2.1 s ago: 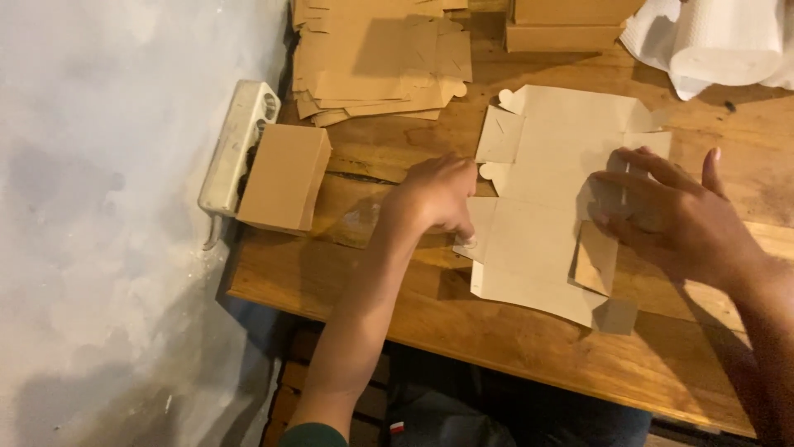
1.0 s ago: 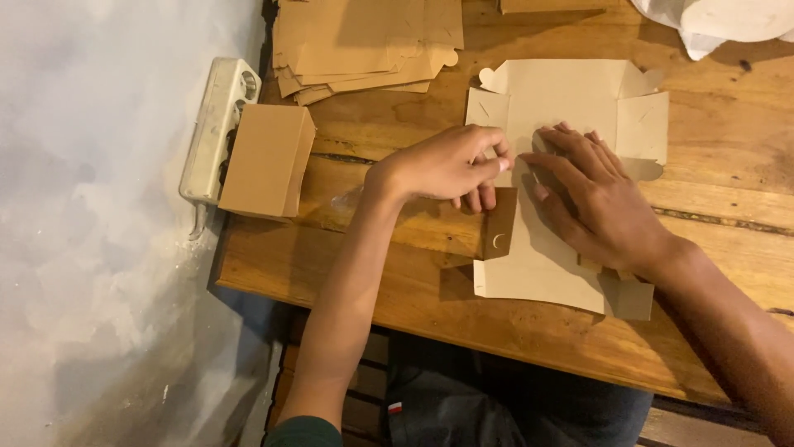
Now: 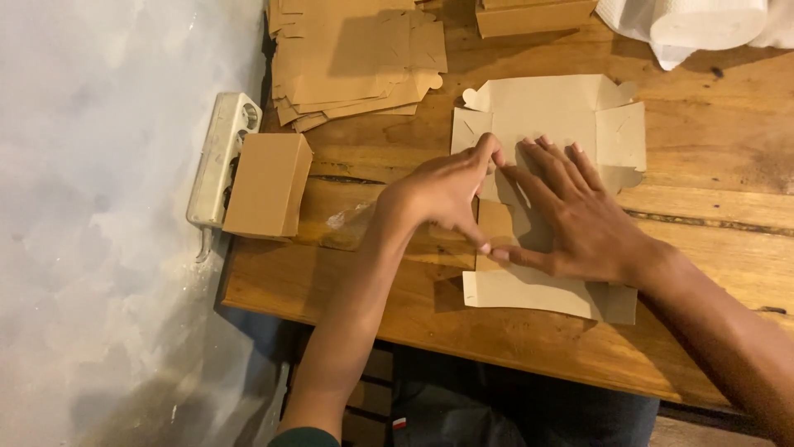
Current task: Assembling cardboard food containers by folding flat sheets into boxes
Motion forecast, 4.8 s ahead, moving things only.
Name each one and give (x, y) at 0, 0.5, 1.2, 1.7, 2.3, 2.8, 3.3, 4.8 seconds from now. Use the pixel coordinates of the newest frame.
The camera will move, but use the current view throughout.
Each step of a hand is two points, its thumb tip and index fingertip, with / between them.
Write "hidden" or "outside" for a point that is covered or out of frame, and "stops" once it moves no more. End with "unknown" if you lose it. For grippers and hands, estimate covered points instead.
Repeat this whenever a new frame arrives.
left hand: (486, 255)/(493, 173) (485, 222)/(488, 156) (483, 242)/(492, 169) (480, 273)/(500, 168) (483, 211)/(495, 158) (480, 250)/(499, 168) (481, 261)/(502, 169) (478, 275)/(506, 170)

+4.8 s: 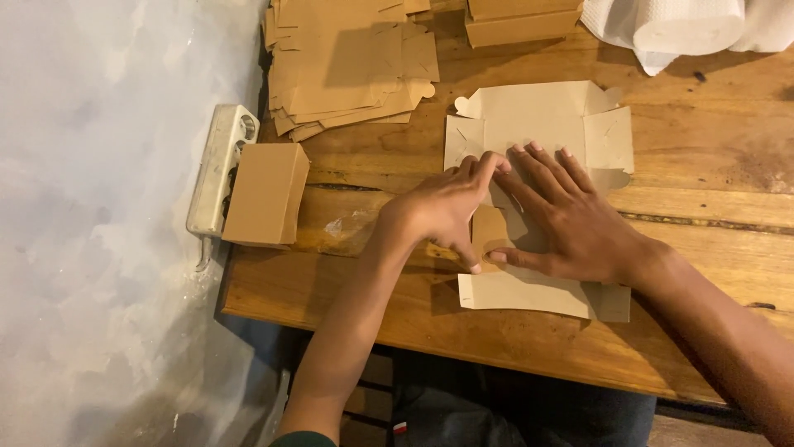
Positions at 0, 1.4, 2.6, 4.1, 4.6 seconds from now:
flat die-cut cardboard box blank: (538, 201) (541, 201) (543, 200) (598, 271) (529, 286)
left hand: (476, 278)/(501, 174) (479, 258)/(500, 152) (479, 223)/(497, 154) (480, 302)/(460, 231) (501, 209)/(487, 158)
right hand: (497, 262)/(493, 164) (500, 261)/(493, 169) (520, 231)/(500, 176) (779, 258)/(787, 278) (628, 240)/(630, 250)

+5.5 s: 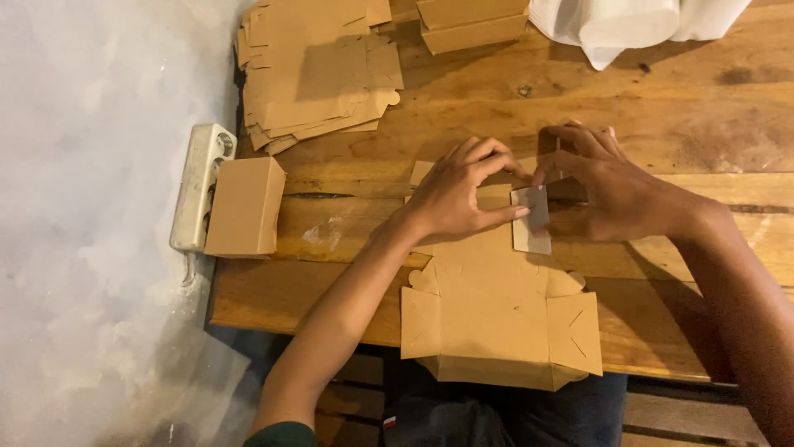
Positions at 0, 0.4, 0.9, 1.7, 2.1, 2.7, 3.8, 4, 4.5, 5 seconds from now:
right hand: (542, 242)/(538, 190) (545, 226)/(535, 140) (545, 201)/(535, 133) (545, 207)/(536, 135) (543, 186)/(540, 127) (539, 252)/(530, 143) (544, 229)/(534, 137) (537, 256)/(525, 142) (543, 224)/(534, 139) (547, 202)/(540, 135)

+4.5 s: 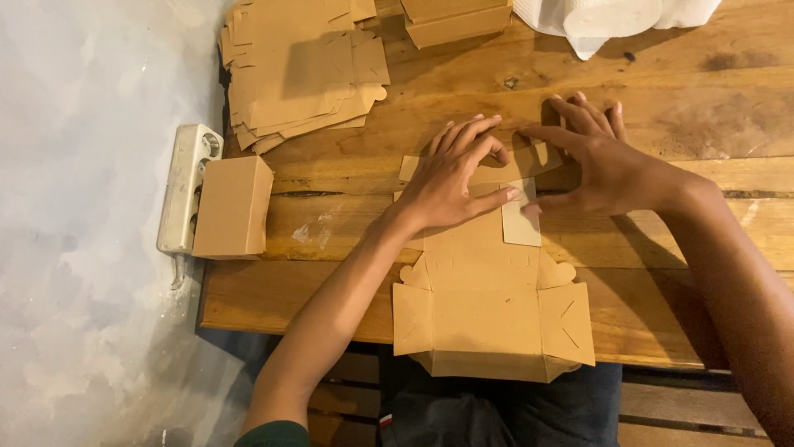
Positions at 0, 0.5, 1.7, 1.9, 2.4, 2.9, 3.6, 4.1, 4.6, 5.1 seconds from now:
left hand: (515, 194)/(501, 167) (513, 194)/(501, 167) (404, 241)/(392, 198) (401, 233)/(403, 191) (421, 202)/(427, 196) (425, 207)/(427, 179) (426, 231)/(429, 171) (426, 185)/(423, 166) (426, 220)/(428, 173) (420, 240)/(431, 175)
right hand: (531, 214)/(520, 130) (535, 192)/(526, 125) (543, 185)/(508, 149) (529, 175)/(483, 154) (508, 212)/(457, 188) (470, 234)/(431, 224) (471, 235)/(434, 222) (474, 236)/(437, 219) stops

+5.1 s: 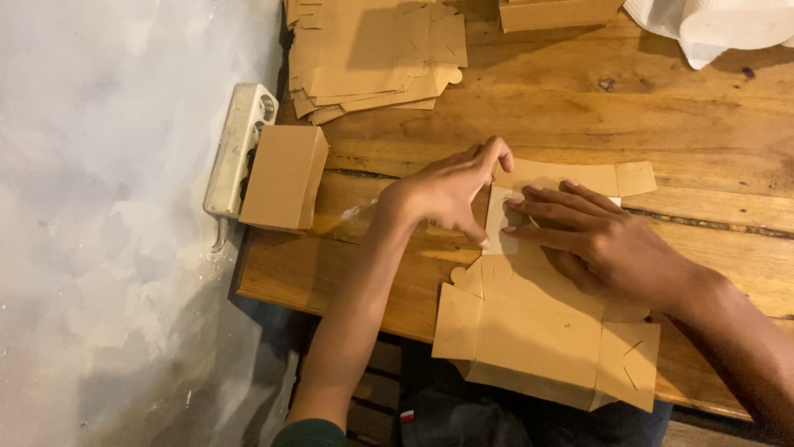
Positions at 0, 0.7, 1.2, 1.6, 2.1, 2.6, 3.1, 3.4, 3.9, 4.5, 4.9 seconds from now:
flat die-cut cardboard box blank: (548, 279) (548, 278) (549, 279) (547, 279) (548, 280) (548, 283) (548, 283) (545, 281) (551, 290) (714, 173) (614, 239)
left hand: (478, 244)/(502, 176) (487, 194)/(497, 160) (482, 246)/(501, 173) (481, 254)/(503, 175) (489, 202)/(499, 161) (494, 216)/(498, 165) (490, 233)/(501, 169) (500, 197)/(499, 163) (498, 229)/(502, 187) (685, 310)/(685, 316) (554, 303)/(556, 310)
right hand: (547, 253)/(508, 228) (548, 255)/(508, 228) (547, 253)/(509, 225) (543, 252)/(505, 228) (553, 253)/(508, 229) (593, 265)/(569, 177) (621, 273)/(608, 159) (643, 243)/(638, 145) (619, 248)/(592, 236) (757, 172)/(717, 158) (713, 233)/(702, 241)

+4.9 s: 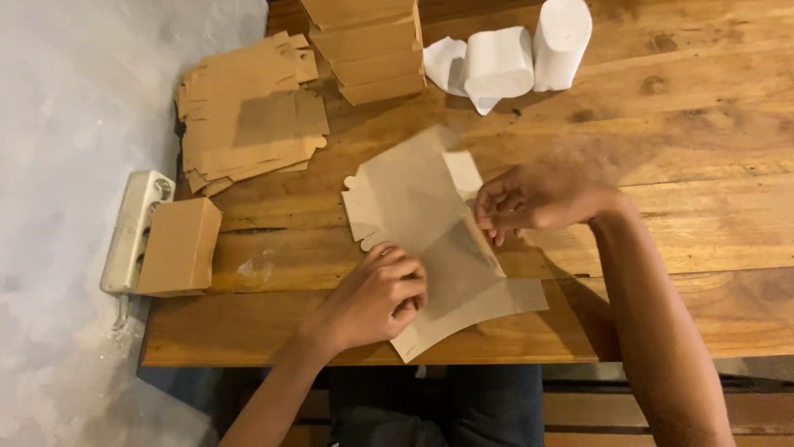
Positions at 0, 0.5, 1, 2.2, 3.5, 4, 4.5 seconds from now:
left hand: (411, 303)/(413, 308) (435, 274)/(435, 274) (444, 262)/(458, 181) (437, 259)/(449, 236) (465, 381)/(498, 397) unknown
right hand: (485, 224)/(486, 231) (496, 233)/(501, 222) (489, 182)/(482, 181) (466, 247)/(437, 171) (468, 237)/(437, 181) (455, 220)/(440, 183) (465, 237)/(437, 180)

